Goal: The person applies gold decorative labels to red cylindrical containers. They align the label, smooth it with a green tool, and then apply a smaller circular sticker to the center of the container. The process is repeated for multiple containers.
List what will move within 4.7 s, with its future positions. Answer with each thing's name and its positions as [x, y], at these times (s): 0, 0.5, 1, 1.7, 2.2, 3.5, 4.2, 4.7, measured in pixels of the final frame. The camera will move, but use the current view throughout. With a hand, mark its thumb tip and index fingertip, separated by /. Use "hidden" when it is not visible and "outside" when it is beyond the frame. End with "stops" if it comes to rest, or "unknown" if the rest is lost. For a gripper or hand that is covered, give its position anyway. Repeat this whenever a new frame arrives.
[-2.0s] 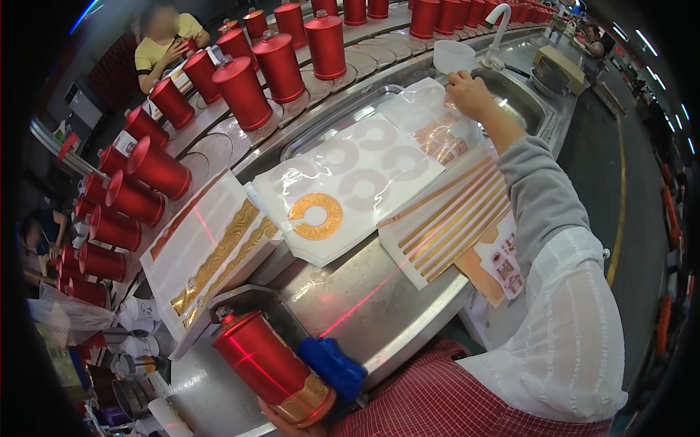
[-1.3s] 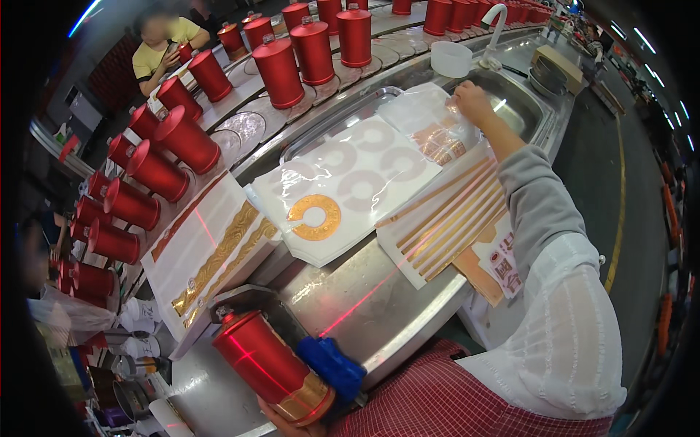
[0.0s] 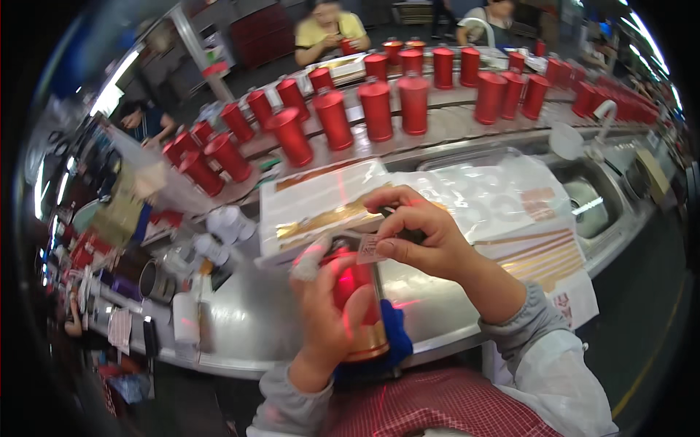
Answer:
small square gold character label: [370, 248] hidden hidden [353, 291] [350, 293] [345, 294] stops
left hand: [366, 289]/[351, 268] [354, 285]/[349, 276] [361, 370]/[321, 318] [371, 360]/[325, 308] [334, 286]/[320, 260] [330, 292]/[316, 258] stops
right hand: [383, 251]/[382, 240] [366, 275]/[363, 263] [458, 170]/[463, 168] [364, 285]/[371, 277] [353, 283]/[363, 275] [350, 293]/[366, 276] stops

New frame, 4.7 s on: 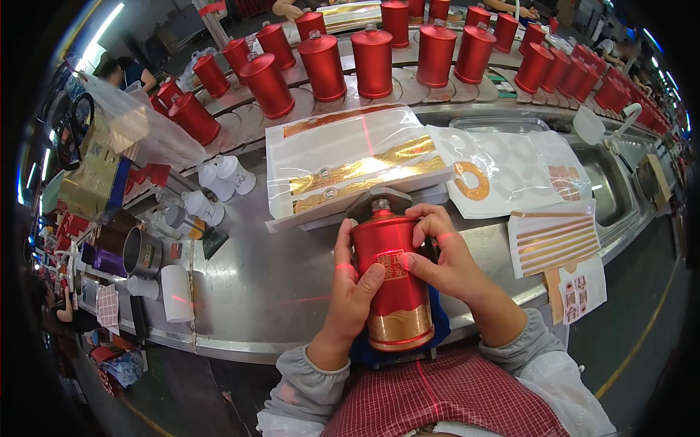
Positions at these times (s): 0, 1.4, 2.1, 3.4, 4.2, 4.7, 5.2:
left hand: [380, 264]/[350, 222] [348, 266]/[343, 230] [390, 264]/[356, 223] [382, 268]/[360, 222] [383, 266]/[362, 223] [385, 266]/[364, 223] [331, 269]/[345, 232]
right hand: [399, 263]/[417, 243] [426, 261]/[415, 229] [401, 261]/[413, 211] [399, 266]/[413, 212] [396, 267]/[413, 213] [411, 248]/[425, 201] [379, 266]/[379, 252]

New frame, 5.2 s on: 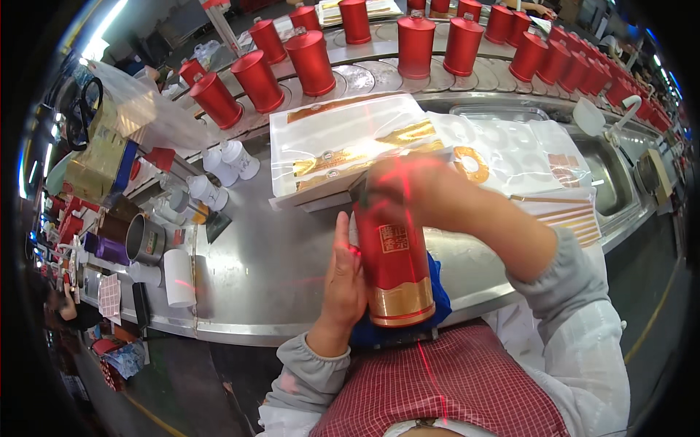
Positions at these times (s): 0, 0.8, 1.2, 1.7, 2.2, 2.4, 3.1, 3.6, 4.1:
red bottle with gold band: [395, 257] [396, 255] [410, 275] outside outside outside outside outside outside
small square gold character label: [394, 238] [403, 234] [416, 258] outside outside outside outside hidden hidden
left hand: [336, 246]/[349, 213] [370, 215]/[373, 188] [359, 203]/[384, 195] outside outside outside outside outside outside
right hand: [383, 242]/[384, 228] [443, 298]/[444, 242] [439, 312]/[448, 265] [341, 396]/[312, 417] [250, 312]/[216, 299] [254, 307]/[218, 293] [255, 275]/[217, 261] [258, 271]/[217, 260] [265, 277]/[219, 262]

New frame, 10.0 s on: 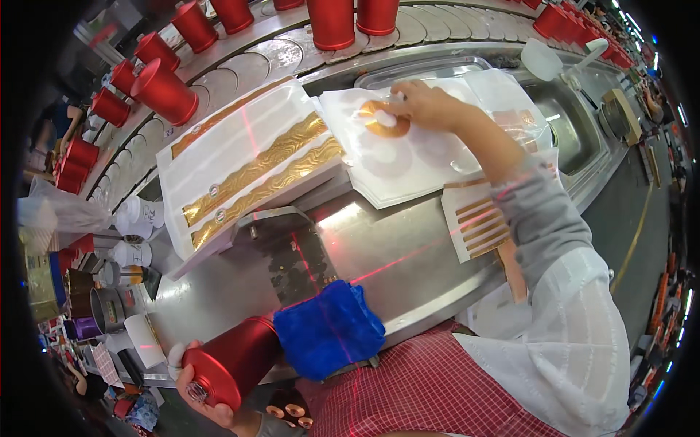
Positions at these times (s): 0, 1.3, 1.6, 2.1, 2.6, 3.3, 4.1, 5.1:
plain red bottle: [232, 364] [231, 375] [229, 375] [220, 368] [218, 362] stops
gold ring-shaped sticker: [384, 118] [417, 87] [338, 116] [201, 407] [200, 397] stops
left hand: [222, 412]/[184, 361] [242, 394]/[198, 344] [239, 397]/[202, 341] [219, 395]/[190, 340] [223, 381]/[186, 339] [227, 383]/[186, 341] [224, 383]/[184, 332] [222, 385]/[183, 334]
right hand: [405, 120]/[386, 112] [424, 73]/[429, 70] [355, 98]/[368, 100] [225, 359]/[239, 348] [225, 354]/[211, 330] [224, 357]/[209, 328] [230, 368]/[206, 322] [227, 366]/[204, 318]

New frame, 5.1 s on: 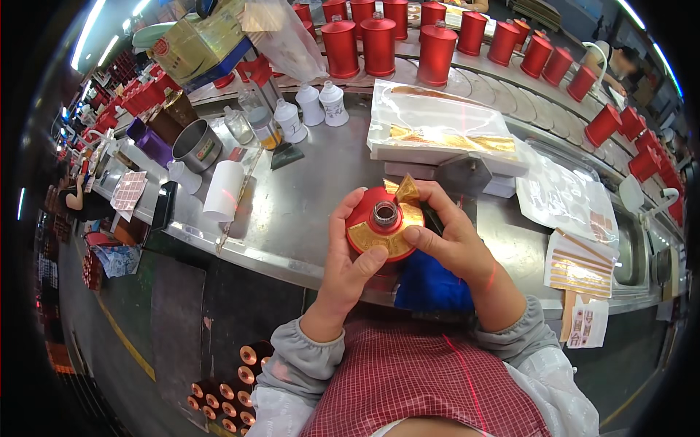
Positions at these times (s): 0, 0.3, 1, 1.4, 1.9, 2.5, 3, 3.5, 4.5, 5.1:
left hand: [383, 248]/[358, 191] [385, 248]/[358, 191] [355, 219]/[348, 188] [389, 264]/[368, 240] [402, 273]/[401, 263] [398, 259]/[389, 240] [404, 263]/[404, 254] [408, 260]/[412, 253] [410, 249]/[352, 201] [348, 241]/[342, 190]
right hand: [404, 234]/[400, 192] [406, 235]/[401, 195] [406, 233]/[403, 194] [402, 230]/[407, 200] [405, 222]/[397, 191] [416, 220]/[414, 193] [415, 208]/[403, 186] [409, 206]/[412, 193] [402, 184]/[399, 186] [411, 267]/[415, 208]

